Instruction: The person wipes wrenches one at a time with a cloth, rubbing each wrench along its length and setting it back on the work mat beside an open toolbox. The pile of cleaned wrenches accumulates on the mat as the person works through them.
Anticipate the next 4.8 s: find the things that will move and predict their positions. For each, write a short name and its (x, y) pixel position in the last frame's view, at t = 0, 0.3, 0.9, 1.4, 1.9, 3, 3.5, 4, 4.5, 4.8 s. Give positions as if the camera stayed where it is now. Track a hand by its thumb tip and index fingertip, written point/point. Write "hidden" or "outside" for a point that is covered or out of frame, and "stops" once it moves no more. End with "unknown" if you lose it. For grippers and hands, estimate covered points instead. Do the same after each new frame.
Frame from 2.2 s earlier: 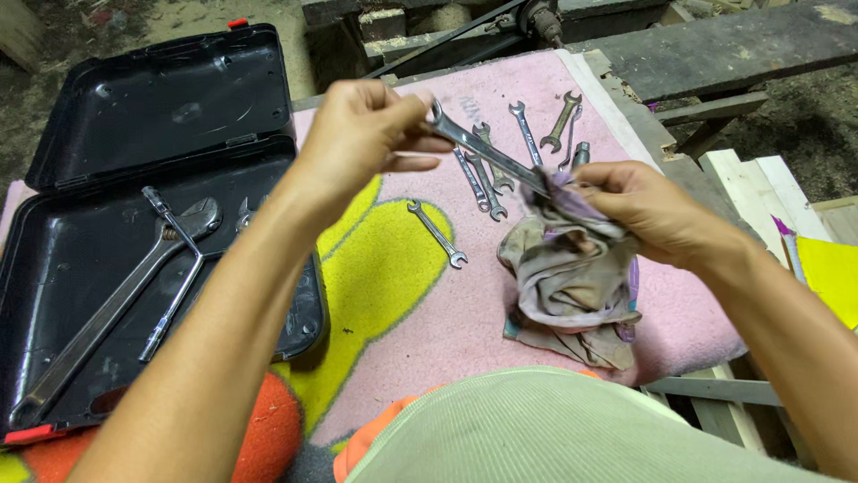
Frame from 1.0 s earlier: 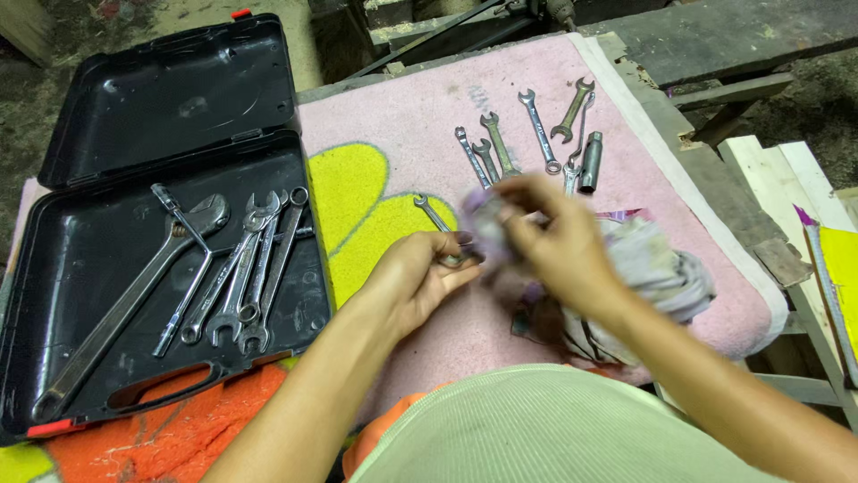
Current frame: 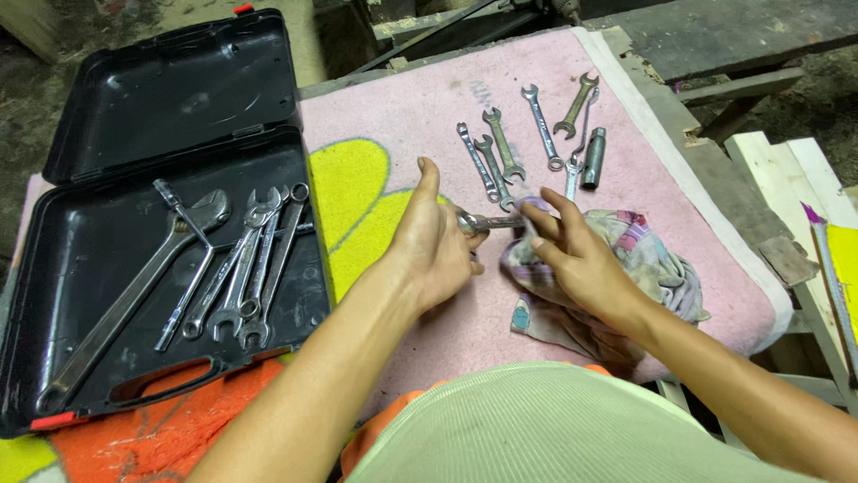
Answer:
large steel combination wrench: (507, 221) (473, 225) (499, 225) (496, 223) (493, 220) hidden hidden hidden hidden hidden
stained grey and purple cloth: (617, 275) (618, 276) (572, 280) (607, 271) (611, 269) (580, 289) (571, 284) (588, 281) (577, 279) (600, 268)
left hand: (422, 161)/(454, 204) (413, 163)/(459, 209) (412, 171)/(459, 222) (414, 145)/(498, 186) (432, 147)/(513, 194) (530, 160)/(550, 161) (538, 184)/(553, 176) (561, 172)/(575, 199) (531, 161)/(549, 192) (506, 159)/(532, 198)
right hand: (527, 234)/(530, 178) (514, 240)/(517, 183) (545, 185)/(547, 151) (484, 240)/(474, 210) (490, 236)/(494, 208) (563, 221)/(540, 187) (557, 220)/(536, 209) (592, 194)/(576, 192) (543, 211)/(537, 199) (528, 231)/(521, 197)

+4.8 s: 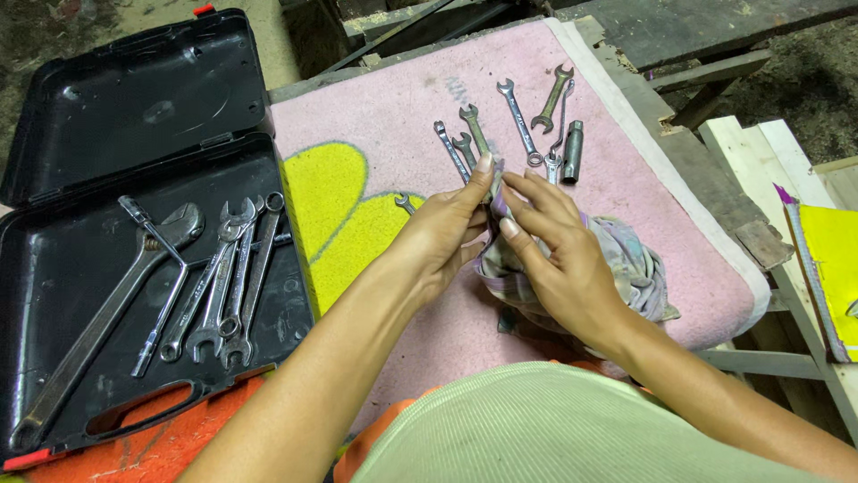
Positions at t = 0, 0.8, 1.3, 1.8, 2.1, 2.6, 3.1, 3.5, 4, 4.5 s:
large steel combination wrench: hidden (496, 217) (480, 228) (497, 223) (510, 220) (490, 207) (512, 197) (556, 173) (554, 203) (567, 183)
stained grey and purple cloth: (583, 268) (594, 270) (595, 271) (600, 271) (574, 280) (563, 265) (577, 263) (596, 242) (595, 266) (600, 260)
left hand: (483, 162)/(513, 199) (465, 191)/(493, 206) (462, 214)/(504, 242) (507, 256)/(511, 270) (497, 253)/(488, 277) (493, 232)/(492, 259) (512, 226)/(499, 255) (552, 214)/(557, 231) (515, 243)/(523, 259) (521, 212)/(543, 243)
right hand: (510, 235)/(501, 200) (508, 263)/(491, 203) (516, 277)/(494, 210) (533, 272)/(508, 214) (558, 217)/(555, 139) (550, 188)/(544, 110) (567, 123)/(582, 76) (637, 74)/(608, 73) (640, 138)/(627, 144) (657, 135)/(653, 142)

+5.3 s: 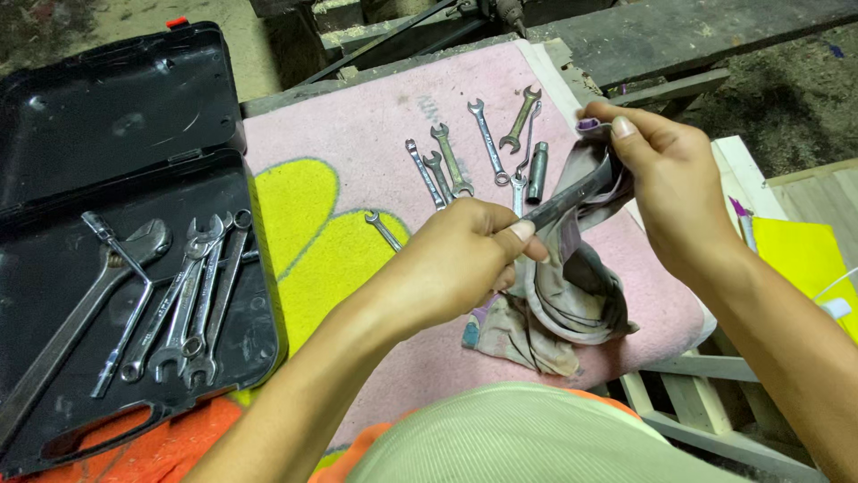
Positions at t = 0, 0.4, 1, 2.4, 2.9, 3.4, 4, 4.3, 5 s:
large steel combination wrench: (552, 209) (559, 182) (572, 206) (547, 197) (546, 202) (548, 206) (539, 214) (503, 216) (478, 159)
stained grey and purple cloth: (563, 282) (575, 256) (579, 272) (576, 264) (587, 253) (585, 270) (580, 264) (573, 256) (588, 235)
left hand: (527, 233)/(537, 265) (531, 212)/(541, 243) (539, 233)/(547, 256) (508, 206)/(504, 238) (515, 211)/(497, 228) (547, 211)/(524, 214) (538, 234)/(520, 261) (561, 180)/(537, 223) (529, 86)/(520, 128)
right hand: (616, 126)/(590, 110) (641, 123)/(622, 104) (662, 150)/(658, 153) (624, 142)/(605, 142) (653, 129)/(646, 111) (643, 145)/(654, 147) (655, 139)/(646, 149) (604, 137)/(601, 134) (676, 65)/(655, 62)

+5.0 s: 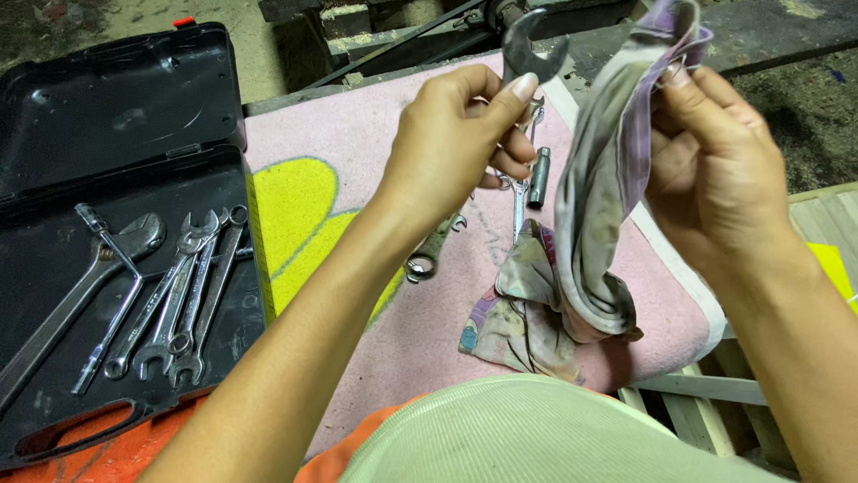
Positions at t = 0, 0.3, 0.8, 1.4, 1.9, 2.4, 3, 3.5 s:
large steel combination wrench: (476, 154) (508, 159) (448, 230) (448, 229) (441, 229) (460, 223) (485, 214) (535, 146)
stained grey and purple cloth: (583, 235) (550, 261) (572, 284) (555, 301) (550, 300) (515, 305) (508, 308) (528, 291)
left hand: (528, 82)/(518, 125) (550, 110)/(526, 118) (419, 200)/(423, 210) (393, 196)/(428, 208) (424, 194)/(439, 209) (450, 207)/(468, 212) (460, 210)/(463, 215) (519, 159)/(509, 129)
right hand: (674, 66)/(653, 62) (558, 132)/(548, 129) (684, 176)/(665, 177) (463, 246)/(453, 214) (458, 245)/(450, 209) (488, 261)/(464, 197) (497, 231)/(479, 238) (535, 156)/(516, 157)

